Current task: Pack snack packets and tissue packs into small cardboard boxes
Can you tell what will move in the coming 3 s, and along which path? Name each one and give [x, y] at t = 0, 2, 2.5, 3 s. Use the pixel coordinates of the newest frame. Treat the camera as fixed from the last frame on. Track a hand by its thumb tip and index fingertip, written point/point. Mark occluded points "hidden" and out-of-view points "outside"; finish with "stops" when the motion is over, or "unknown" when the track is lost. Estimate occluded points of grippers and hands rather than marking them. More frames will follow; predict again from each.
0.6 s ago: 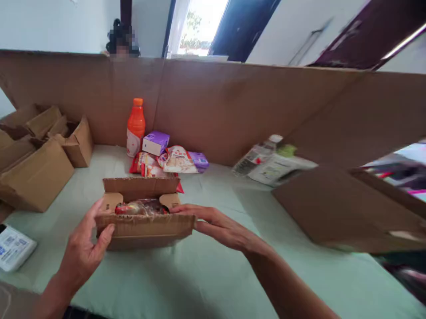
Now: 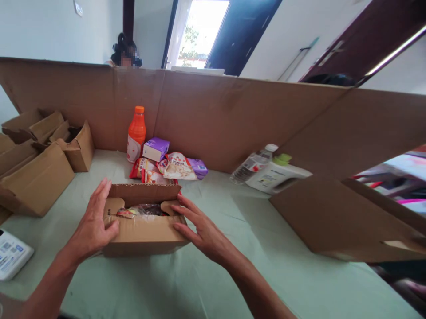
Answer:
small cardboard box: [142, 223] [369, 276] stops
small cardboard box: [37, 180] hidden [21, 185] [117, 221]
left hand: [112, 216]/[111, 184] [148, 276]/[158, 267] [44, 184]/[39, 169] [85, 236]/[94, 238]
right hand: [175, 223]/[169, 208] outside unknown

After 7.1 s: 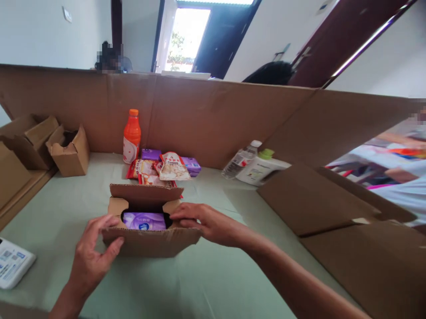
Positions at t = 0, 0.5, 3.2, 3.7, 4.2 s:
small cardboard box: [148, 223] [146, 227] [280, 196] stops
small cardboard box: [70, 152] [70, 152] [151, 252] [149, 243] [161, 238]
white snack packet: [173, 167] [173, 167] [173, 167] [173, 167] [186, 160]
left hand: [118, 236]/[116, 217] [114, 222]/[107, 199] [84, 271]/[97, 277] [118, 261]/[95, 233] [90, 249]/[89, 230]
right hand: [178, 224]/[168, 223] [173, 234]/[160, 203] [197, 232]/[184, 223] [196, 196]/[189, 198] [192, 159]/[191, 157]

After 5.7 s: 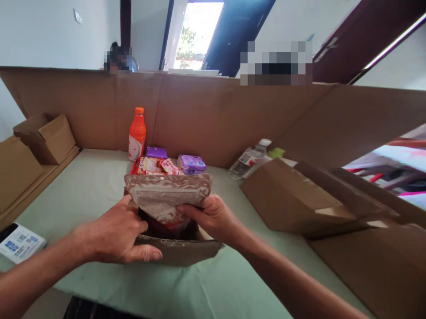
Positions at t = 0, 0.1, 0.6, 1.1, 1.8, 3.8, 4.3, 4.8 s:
small cardboard box: [174, 237] [174, 237] [170, 235] [190, 236] [193, 230] hidden hidden [307, 235]
small cardboard box: [17, 170] [17, 170] [17, 170] [17, 170] [17, 170] [17, 170] [3, 174] [75, 195]
white snack packet: [168, 198] [168, 197] [159, 229] [167, 228] [190, 222] hidden hidden hidden
left hand: [166, 257]/[143, 242] [158, 258]/[134, 239] [136, 240]/[125, 244] [126, 240]/[120, 220] [155, 231]/[155, 234] [136, 228]/[140, 214] [13, 140]/[5, 144] [71, 181]/[78, 177]
right hand: [179, 207]/[175, 213] [179, 207]/[173, 212] [175, 224]/[172, 235] [178, 223]/[167, 226] [230, 246]/[237, 219] unknown

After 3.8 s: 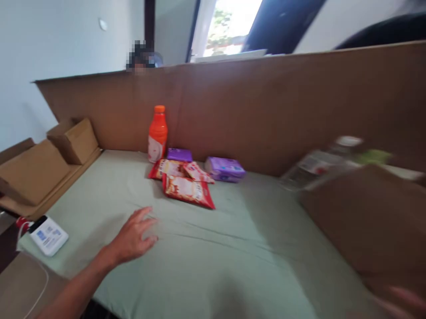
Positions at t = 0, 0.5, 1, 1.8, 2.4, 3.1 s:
small cardboard box: [33, 173] [31, 174] [77, 199] [150, 225] [176, 237] [174, 237]
red snack packet: [188, 191] [188, 191] [188, 191] [188, 191] [188, 191] [192, 202]
left hand: [150, 236]/[155, 221] [41, 143]/[36, 147] [83, 184]/[91, 180] [95, 211]/[103, 196] [142, 264]/[127, 229] [146, 268]/[131, 226]

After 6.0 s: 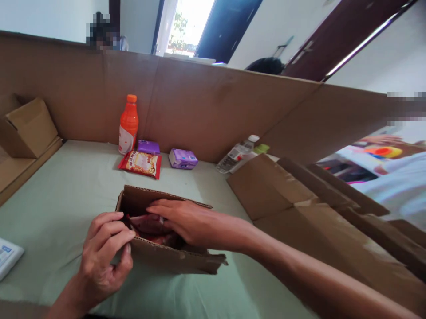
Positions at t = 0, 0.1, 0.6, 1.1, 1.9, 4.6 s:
small cardboard box: [166, 233] [163, 231] [170, 230] [170, 229] [178, 225] [243, 184]
small cardboard box: [27, 127] [27, 127] [27, 127] [27, 127] hidden [89, 172]
left hand: [122, 241]/[135, 239] [119, 242]/[130, 235] [124, 238]/[125, 217] [132, 224]/[142, 212] [137, 208]/[143, 201] [53, 167]/[54, 169]
right hand: [164, 222]/[147, 215] [191, 216]/[173, 215] [214, 235]/[199, 225] [195, 252]/[186, 228] [196, 257]/[194, 221] [186, 246]/[184, 234]

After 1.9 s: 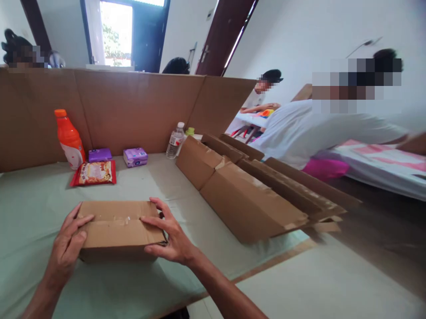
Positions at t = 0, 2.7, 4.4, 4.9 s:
small cardboard box: [121, 230] [173, 172] stops
small cardboard box: hidden [13, 213] [109, 243] [105, 238]
red snack packet: [95, 173] [95, 173] [95, 173] [142, 199]
left hand: [84, 229]/[93, 218] outside [79, 286]/[70, 269] [80, 281]/[66, 257]
right hand: [145, 253]/[141, 219] [152, 243]/[150, 231] [149, 190]/[152, 182] [134, 191]/[142, 190]

